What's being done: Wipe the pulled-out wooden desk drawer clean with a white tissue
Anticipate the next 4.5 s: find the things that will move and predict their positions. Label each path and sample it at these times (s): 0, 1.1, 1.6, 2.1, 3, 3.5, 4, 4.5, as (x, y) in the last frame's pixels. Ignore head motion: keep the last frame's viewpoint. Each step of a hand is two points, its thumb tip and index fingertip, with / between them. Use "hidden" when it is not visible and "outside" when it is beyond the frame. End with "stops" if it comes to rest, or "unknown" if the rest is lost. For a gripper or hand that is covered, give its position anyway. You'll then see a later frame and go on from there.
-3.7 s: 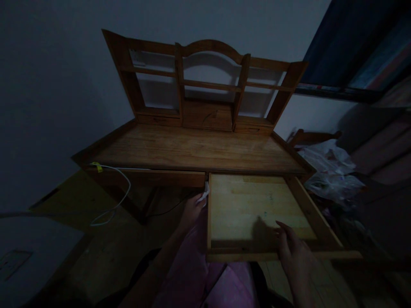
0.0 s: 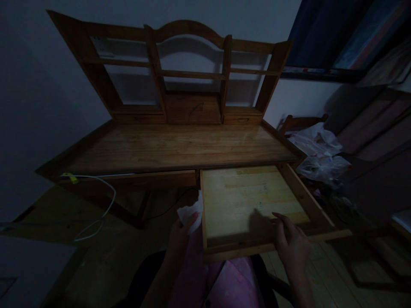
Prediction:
left hand: (196, 214)/(197, 213) (196, 215)/(198, 211) (196, 215)/(198, 211) (195, 213)/(200, 211) (193, 214)/(192, 210) (191, 215)/(191, 210) (190, 214)/(188, 209) (193, 213)/(193, 210)

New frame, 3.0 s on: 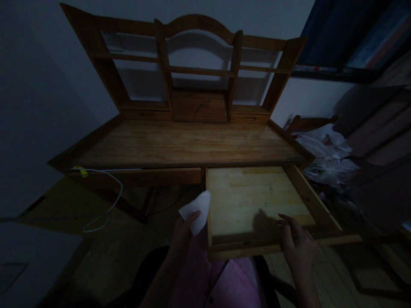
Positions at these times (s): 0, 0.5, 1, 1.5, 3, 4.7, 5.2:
white tissue: (196, 211) (197, 210) (197, 210) (198, 210) hidden hidden (186, 192)

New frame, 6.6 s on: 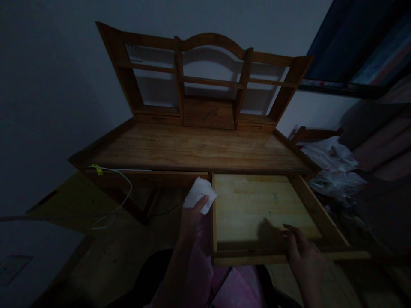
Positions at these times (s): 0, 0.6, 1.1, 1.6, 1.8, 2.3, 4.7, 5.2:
white tissue: (200, 194) (200, 195) (199, 196) (199, 199) (199, 199) (192, 202) (198, 199) (196, 202)

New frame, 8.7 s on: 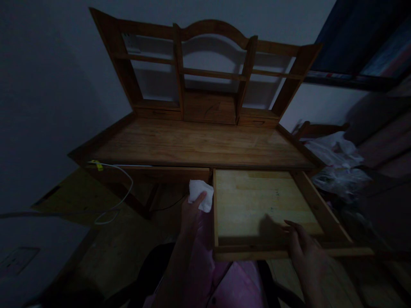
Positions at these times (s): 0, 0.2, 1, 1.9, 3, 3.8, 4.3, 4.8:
white tissue: (201, 194) (201, 194) hidden (197, 195) (211, 197) (200, 205) (213, 194) (210, 211)

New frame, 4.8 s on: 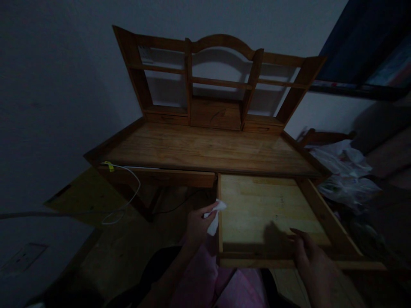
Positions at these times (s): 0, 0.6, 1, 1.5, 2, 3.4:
white tissue: (215, 215) (214, 205) (217, 221) (220, 239) (213, 233) (219, 251)
left hand: (215, 209)/(215, 202) (212, 203)/(216, 197) (216, 224)/(223, 216) (213, 248)/(224, 240) (204, 238)/(218, 233) (214, 251)/(218, 254)

